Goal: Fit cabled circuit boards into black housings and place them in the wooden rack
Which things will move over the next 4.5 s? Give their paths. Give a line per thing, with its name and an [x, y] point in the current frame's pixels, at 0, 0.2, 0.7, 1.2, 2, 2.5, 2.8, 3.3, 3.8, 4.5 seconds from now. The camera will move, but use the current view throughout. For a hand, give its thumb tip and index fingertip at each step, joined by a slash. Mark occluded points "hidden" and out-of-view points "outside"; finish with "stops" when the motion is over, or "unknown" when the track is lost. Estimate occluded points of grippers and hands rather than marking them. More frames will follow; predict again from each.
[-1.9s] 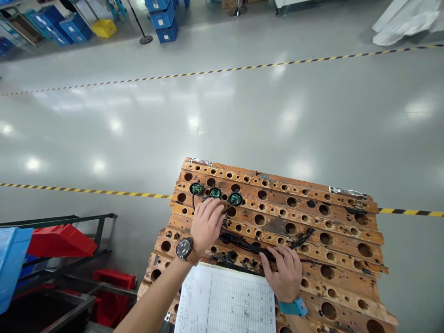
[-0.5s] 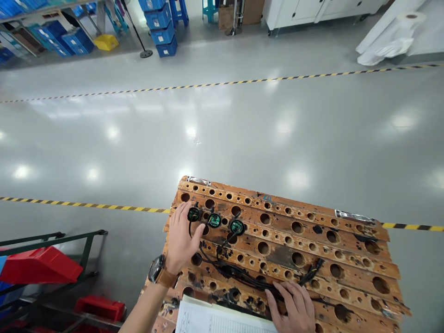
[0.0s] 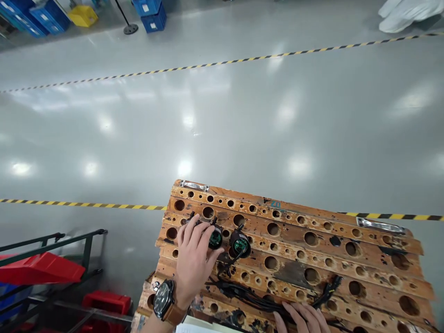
black housing with cabled green circuit board: [214, 237] [214, 236] [214, 247] [212, 243] [215, 247] [215, 252] [211, 241] [212, 241] [213, 237] [214, 237]
left hand: [219, 241]/[215, 228] [223, 246]/[210, 225] [209, 252]/[213, 240] [215, 245]/[211, 233] [215, 249]/[214, 238] [215, 254]/[215, 246] [213, 244]/[209, 235] [213, 243]/[209, 234] [218, 239]/[209, 229] [215, 243]/[210, 227]

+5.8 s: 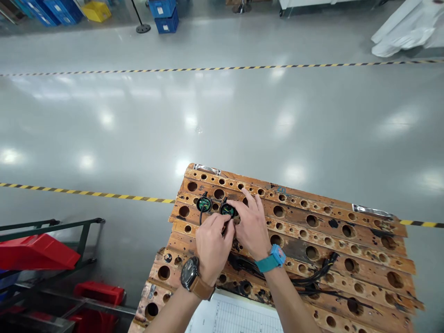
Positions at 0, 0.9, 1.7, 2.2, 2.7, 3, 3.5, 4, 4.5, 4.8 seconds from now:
black housing with cabled green circuit board: [204, 204] [204, 204] [204, 204] [208, 204] [190, 245] [198, 277] [189, 278] [209, 288] [210, 298] [212, 296]
left hand: [228, 219]/[232, 218] [217, 216]/[219, 213] [196, 215]/[195, 203] [206, 209]/[208, 194] [188, 250]/[183, 233] [200, 284]/[197, 264] [173, 277]/[179, 264] [195, 294]/[199, 297] [198, 297]/[202, 309] [198, 299]/[202, 298]
right hand: [238, 216]/[224, 203] [229, 215]/[225, 203] [226, 223]/[237, 199] [222, 229]/[230, 211] [210, 255]/[215, 234] [206, 263]/[211, 250] [187, 284]/[186, 264] [217, 273]/[222, 256] [219, 277]/[217, 267] [221, 276]/[220, 264]

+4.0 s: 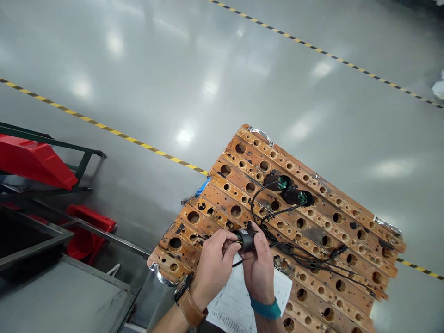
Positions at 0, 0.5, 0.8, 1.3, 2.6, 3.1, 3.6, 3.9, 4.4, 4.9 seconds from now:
black housing with cabled green circuit board: [245, 240] [247, 248] [247, 247] [245, 250] [246, 242] [240, 200] [252, 163] [252, 162] [258, 160] [258, 160]
left hand: [235, 242]/[238, 245] [240, 245]/[240, 255] [237, 246]/[237, 247] [237, 247]/[236, 260] [245, 251]/[239, 231] [245, 203]/[237, 188] [251, 168]/[258, 155] [249, 166]/[257, 153] [290, 188]/[291, 176] [281, 186]/[279, 177]
right hand: [257, 231]/[251, 220] [258, 235]/[247, 227] [260, 235]/[250, 225] [253, 231]/[243, 227] [261, 229]/[246, 221] [286, 213]/[286, 202] [315, 209]/[322, 201] [302, 221]/[313, 215] [297, 221]/[317, 212] [297, 220]/[318, 214]

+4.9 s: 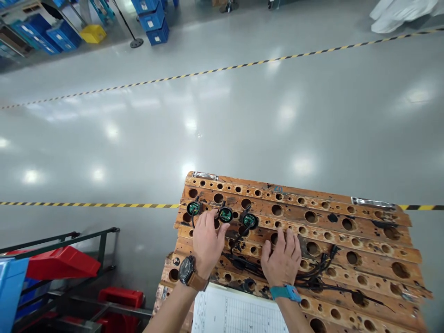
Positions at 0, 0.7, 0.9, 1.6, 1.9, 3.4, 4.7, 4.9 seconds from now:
black housing with cabled green circuit board: [194, 208] [195, 209] [193, 209] [194, 208] [194, 209] [188, 213] [205, 209] [205, 210]
left hand: [224, 220]/[219, 212] [198, 211]/[194, 207] [198, 211]/[195, 209] [198, 211]/[198, 211] [198, 209]/[198, 211] [193, 213]/[186, 202] [210, 211]/[205, 195] [214, 219]/[207, 203]

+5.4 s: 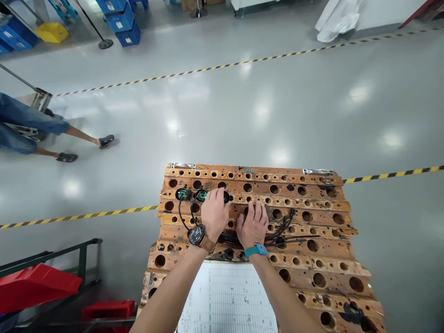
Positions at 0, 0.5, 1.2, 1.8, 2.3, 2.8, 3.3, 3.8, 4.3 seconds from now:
black cylindrical housing: [225, 197] [248, 232] [308, 280] [297, 278] [296, 282] [296, 286] [289, 275] [284, 282] [279, 289]
cabled green circuit board with metal stator: [231, 213] [240, 230] [295, 273] [290, 274] [291, 282] [289, 279] [282, 275] [302, 287] [306, 297]
left hand: [226, 200]/[225, 189] [246, 235]/[241, 220] [264, 270]/[269, 276] [278, 273]/[277, 278] [282, 287]/[284, 299] [299, 298]/[300, 305] [290, 295]/[290, 293] [279, 309]/[283, 295] [279, 293]/[281, 278]
right hand: [242, 213]/[249, 200] [264, 232]/[253, 224] [313, 274]/[326, 276] [314, 269]/[305, 276] unknown

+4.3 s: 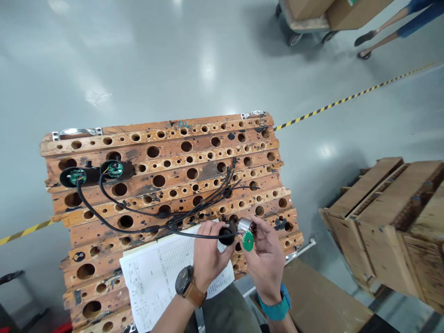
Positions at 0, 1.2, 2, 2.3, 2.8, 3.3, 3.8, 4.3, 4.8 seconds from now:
black cylindrical housing: [226, 236] [197, 246] hidden hidden [135, 272] [135, 266] [151, 257] [156, 252] hidden
cabled green circuit board with metal stator: [246, 234] [213, 243] [164, 294] [141, 296] [133, 296] [134, 290] [142, 290] [145, 285] [159, 272]
left hand: [228, 238]/[228, 226] [203, 248]/[200, 234] [158, 286]/[178, 265] [124, 288]/[153, 276] [120, 285]/[148, 269] [123, 279]/[147, 280] [124, 271]/[160, 270] [128, 275]/[159, 266] [149, 270]/[170, 252]
right hand: [241, 233]/[248, 217] [212, 241]/[215, 227] [171, 295]/[147, 269] [144, 291]/[125, 292] [141, 308]/[139, 300] [151, 301]/[143, 291] [154, 301]/[150, 292] [162, 286]/[151, 287] [159, 285]/[159, 279]

